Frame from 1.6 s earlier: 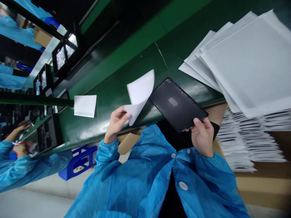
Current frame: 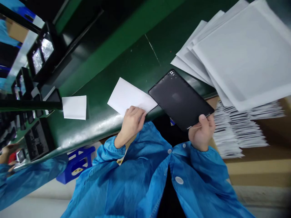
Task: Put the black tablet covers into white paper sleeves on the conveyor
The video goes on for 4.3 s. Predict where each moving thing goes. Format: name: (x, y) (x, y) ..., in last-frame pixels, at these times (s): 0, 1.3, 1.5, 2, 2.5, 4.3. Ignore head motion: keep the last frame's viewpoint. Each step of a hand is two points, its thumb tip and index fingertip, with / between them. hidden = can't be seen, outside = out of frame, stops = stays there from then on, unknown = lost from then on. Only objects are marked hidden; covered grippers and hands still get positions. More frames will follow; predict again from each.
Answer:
black tablet cover: (180, 100) (168, 120) (166, 123) (169, 119) hidden hidden
white paper sleeve: (130, 99) (122, 104) (128, 97) (147, 100) (166, 108) hidden
stack of white paper sleeves: (239, 58) (239, 58) (239, 58) (239, 58) (239, 58) (275, 11)
left hand: (144, 114)/(144, 117) (141, 106)/(139, 110) (146, 111)/(143, 115) (163, 122)/(160, 126) (148, 103)/(148, 98) (261, 28)/outside

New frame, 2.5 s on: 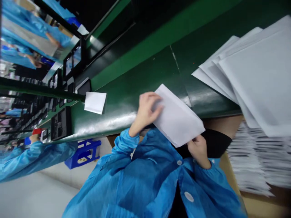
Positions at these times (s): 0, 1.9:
stack of white paper sleeves: (255, 73) outside
left hand: (159, 108)/(160, 103) (290, 51)/outside
right hand: (177, 132)/(180, 137) outside

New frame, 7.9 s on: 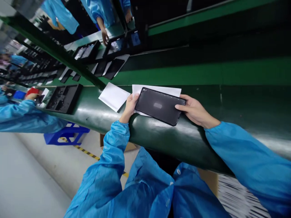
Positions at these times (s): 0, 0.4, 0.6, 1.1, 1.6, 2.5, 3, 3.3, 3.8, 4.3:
black tablet cover: (160, 106) (166, 109) (168, 109) (165, 106) (165, 106) (166, 104) (183, 84) (182, 83) (186, 87) (189, 91)
white paper sleeve: (157, 91) (156, 92) (157, 93) (157, 87) (157, 87) (158, 86) (143, 98) (145, 98) (139, 101) (137, 99)
left hand: (140, 91)/(140, 94) (143, 97)/(141, 96) (146, 104)/(145, 98) (139, 100)/(141, 94) (140, 98)/(140, 95) (141, 94)/(141, 95) (138, 95)/(129, 88) (161, 112)/(160, 108) (160, 103)/(160, 103) (153, 104)/(154, 105)
right hand: (173, 106)/(174, 98) (178, 99)/(182, 99) (181, 97)/(183, 98) (176, 105)/(177, 99) (176, 105)/(176, 101) (177, 102)/(177, 98) (199, 88)/(195, 86) (201, 88)/(196, 85) (208, 85)/(198, 82) (201, 89)/(202, 87)

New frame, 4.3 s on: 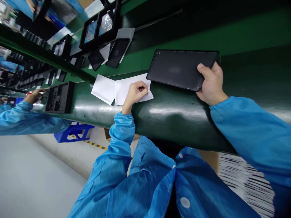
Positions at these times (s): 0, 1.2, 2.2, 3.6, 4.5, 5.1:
black tablet cover: (182, 69) (183, 71) (166, 87) hidden hidden hidden
white paper sleeve: (130, 89) (129, 90) (132, 88) (160, 76) (178, 89) (197, 93)
left hand: (146, 91)/(147, 92) (144, 86)/(144, 88) (152, 89)/(151, 89) (169, 89)/(167, 89) (170, 106)/(176, 112) (186, 108)/(181, 115)
right hand: (195, 64)/(197, 62) (193, 74)/(197, 67) (172, 83)/(170, 77) (169, 90)/(170, 88) (219, 54)/(209, 62) (196, 78)/(195, 81)

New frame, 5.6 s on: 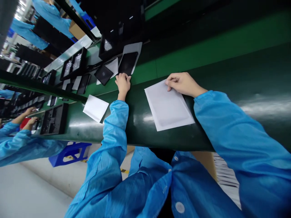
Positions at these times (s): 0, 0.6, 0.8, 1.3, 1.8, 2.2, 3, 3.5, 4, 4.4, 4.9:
black tablet cover: (128, 64) (166, 71) (166, 62) (160, 49) (156, 48) (159, 50) (144, 74) (144, 75) (142, 76) (143, 75) (137, 77)
white paper sleeve: (134, 50) (134, 50) (134, 50) (144, 65) (143, 59) (112, 95) (121, 125) (128, 124) (131, 124) (122, 124) (121, 123)
left hand: (130, 74)/(126, 79) (159, 87)/(159, 88) (165, 91)/(161, 88) (145, 74)/(143, 72) (140, 66)/(138, 72) (101, 104)/(103, 112) (137, 142)/(135, 134) (133, 143)/(140, 140) (135, 140)/(135, 142) (105, 124)/(108, 127) (105, 119)/(103, 118)
right hand: (162, 83)/(166, 86) (155, 89)/(152, 86) (159, 80)/(161, 80) (161, 82)/(163, 76) (161, 82)/(164, 77) (161, 85)/(162, 79) (157, 92)/(160, 87) stops

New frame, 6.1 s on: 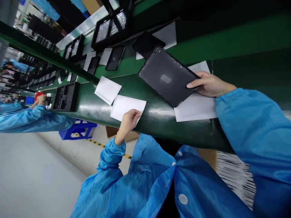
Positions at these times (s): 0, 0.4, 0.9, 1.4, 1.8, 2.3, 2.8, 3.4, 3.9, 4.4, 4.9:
black tablet cover: (168, 76) (166, 83) (165, 82) (164, 87) (164, 90) (164, 95) (166, 107) hidden hidden hidden hidden
white paper sleeve: (128, 109) (124, 110) (127, 112) (128, 114) (125, 115) (125, 113) (130, 107) (154, 102) (213, 87) (214, 94) (213, 105)
black tablet cover: (148, 45) (148, 45) (148, 45) (148, 45) (148, 45) (148, 45) (148, 45) (148, 45) (148, 45) (229, 21) hidden
white paper sleeve: (167, 36) (167, 36) (167, 36) (167, 36) (167, 36) (167, 36) (167, 36) (167, 36) (167, 36) (167, 36) (282, 28)
left hand: (139, 114)/(139, 115) (134, 114)/(135, 118) (141, 117)/(137, 119) (142, 116)/(137, 119) (141, 112)/(137, 115) (137, 106)/(136, 109) (146, 107)/(145, 109) (177, 99)/(172, 102) (165, 66)/(161, 59) (201, 51)/(178, 44) unknown

